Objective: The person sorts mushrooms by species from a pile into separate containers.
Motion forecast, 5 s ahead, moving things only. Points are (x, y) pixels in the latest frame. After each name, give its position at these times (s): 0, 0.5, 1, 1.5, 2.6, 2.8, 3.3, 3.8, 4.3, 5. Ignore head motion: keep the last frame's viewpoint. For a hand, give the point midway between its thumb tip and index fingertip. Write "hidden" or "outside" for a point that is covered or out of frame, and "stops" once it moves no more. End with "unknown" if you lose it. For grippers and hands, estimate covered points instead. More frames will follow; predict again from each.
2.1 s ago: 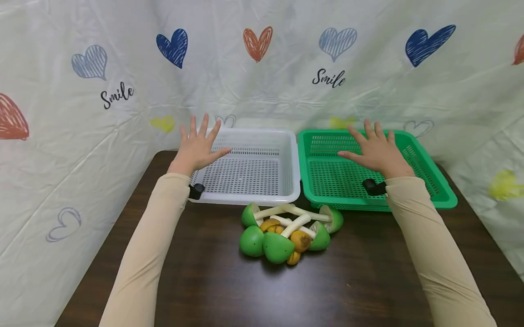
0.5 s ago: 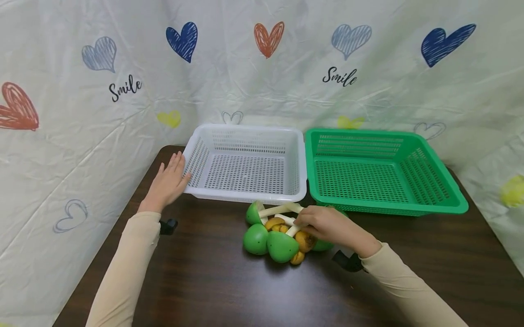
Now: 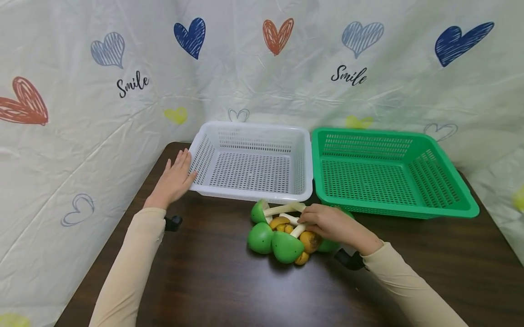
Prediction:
green-capped mushroom with white stem: (291, 242) (291, 242) (290, 243) (289, 236) (283, 215) (281, 210) (272, 197) (262, 179) (249, 171) (248, 183)
right hand: (310, 228) (311, 229) (312, 228) (314, 224) (313, 213) (312, 209) (306, 196) (293, 180) (278, 174) (275, 184)

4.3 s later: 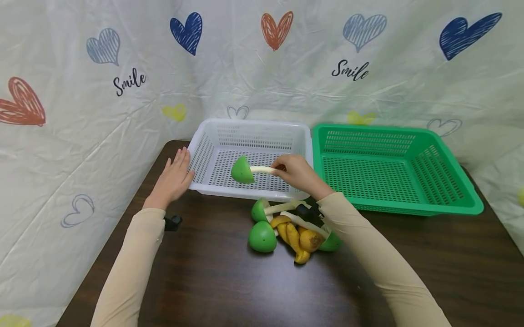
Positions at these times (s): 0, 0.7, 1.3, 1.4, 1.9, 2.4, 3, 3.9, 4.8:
green-capped mushroom with white stem: (249, 170) (248, 182) (255, 184) stops
right hand: (278, 172) (275, 182) (273, 180) (273, 179) (288, 181) (314, 200) (340, 223) (343, 236) (339, 236)

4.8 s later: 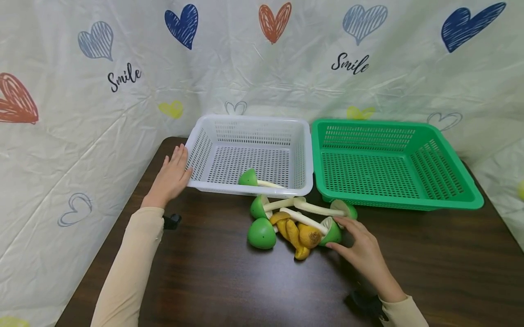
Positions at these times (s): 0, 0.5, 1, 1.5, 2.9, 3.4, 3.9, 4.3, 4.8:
green-capped mushroom with white stem: (324, 230) (325, 230) (329, 229) (331, 227) (327, 217) (321, 209) (313, 198) (309, 194) (306, 188)
right hand: (338, 233) (338, 233) (344, 232) (348, 231) (345, 221) (338, 213) (330, 201) (324, 195) (321, 188)

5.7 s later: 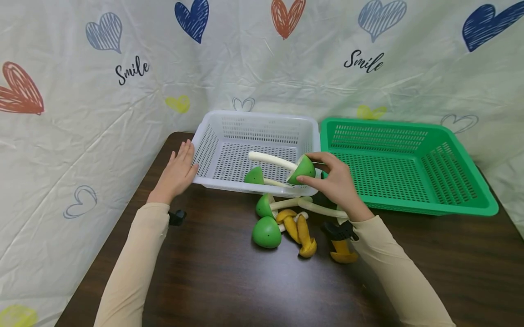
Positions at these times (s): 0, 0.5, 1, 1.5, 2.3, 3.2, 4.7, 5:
green-capped mushroom with white stem: (296, 169) (289, 168) (291, 169) (290, 169) (287, 172) (286, 160) stops
right hand: (309, 167) (301, 166) (302, 167) (301, 167) (298, 171) (315, 175) (373, 208) (382, 213)

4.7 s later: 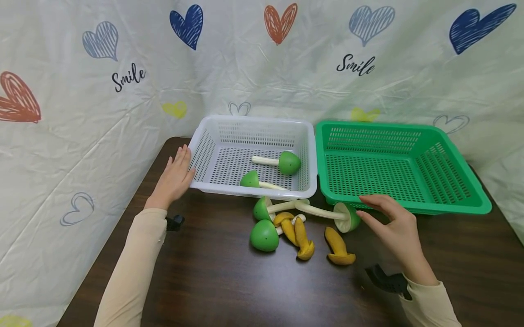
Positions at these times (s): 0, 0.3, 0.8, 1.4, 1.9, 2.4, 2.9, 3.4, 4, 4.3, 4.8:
right hand: (368, 208) (377, 213) (375, 221) (366, 219) (361, 217) (359, 217) (361, 219) (362, 219) (365, 220) (364, 218) (361, 216)

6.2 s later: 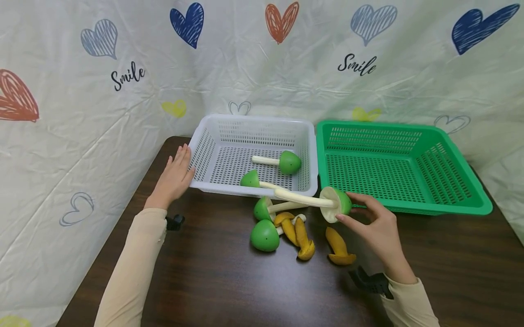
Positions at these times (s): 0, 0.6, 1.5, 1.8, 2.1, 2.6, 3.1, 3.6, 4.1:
green-capped mushroom with white stem: (328, 203) (321, 194) (307, 181) (302, 178) (298, 176) (296, 173) (292, 175) (291, 174) (287, 177)
right hand: (350, 206) (342, 196) (327, 181) (321, 178) (317, 176) (313, 172) (308, 172) (306, 172) (302, 174)

